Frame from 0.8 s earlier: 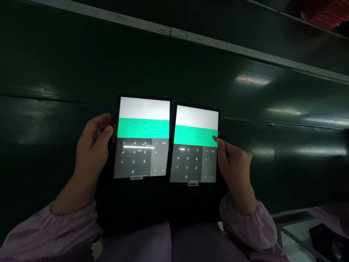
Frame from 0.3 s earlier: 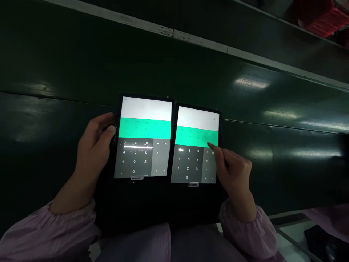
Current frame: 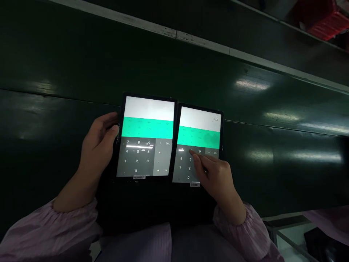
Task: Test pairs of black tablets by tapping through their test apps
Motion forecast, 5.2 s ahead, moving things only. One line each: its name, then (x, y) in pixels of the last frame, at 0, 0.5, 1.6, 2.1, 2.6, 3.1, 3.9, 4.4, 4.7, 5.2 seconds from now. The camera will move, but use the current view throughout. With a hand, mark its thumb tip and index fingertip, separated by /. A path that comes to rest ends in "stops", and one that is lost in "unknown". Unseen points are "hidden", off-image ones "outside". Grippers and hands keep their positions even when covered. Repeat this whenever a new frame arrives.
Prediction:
black tablet: (146, 137) (146, 137) (151, 136) (152, 135) (153, 136) (151, 136) (149, 137) (147, 139) (146, 139) (149, 137)
left hand: (118, 126)/(117, 114) (118, 128)/(117, 114) (119, 128)/(119, 111) (121, 131)/(122, 111) (127, 135)/(126, 111) (120, 131)/(123, 112) (125, 111)/(118, 93) (125, 110)/(120, 94) (125, 110)/(121, 95) (123, 115)/(120, 95)
right hand: (195, 154)/(186, 153) (222, 140)/(213, 153) (159, 130)/(162, 140) (161, 128)/(170, 147) (164, 128)/(171, 148) (161, 130)/(168, 147) (211, 127)/(200, 128) (208, 142)/(197, 145) (181, 162)/(175, 166) (195, 154)/(191, 164)

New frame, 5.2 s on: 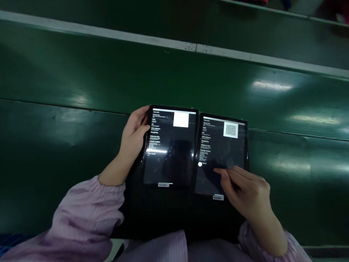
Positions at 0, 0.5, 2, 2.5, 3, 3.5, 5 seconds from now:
black tablet: (171, 146) hidden (169, 147) (171, 149) (270, 160) outside hidden
black tablet: (221, 156) (221, 156) (221, 156) (221, 156) outside outside hidden
right hand: (222, 167)/(215, 177) (229, 155)/(216, 153) (237, 149)/(225, 145) (259, 160)/(258, 146) outside/(341, 224) (292, 231)/(260, 213) (94, 175)/(114, 168)

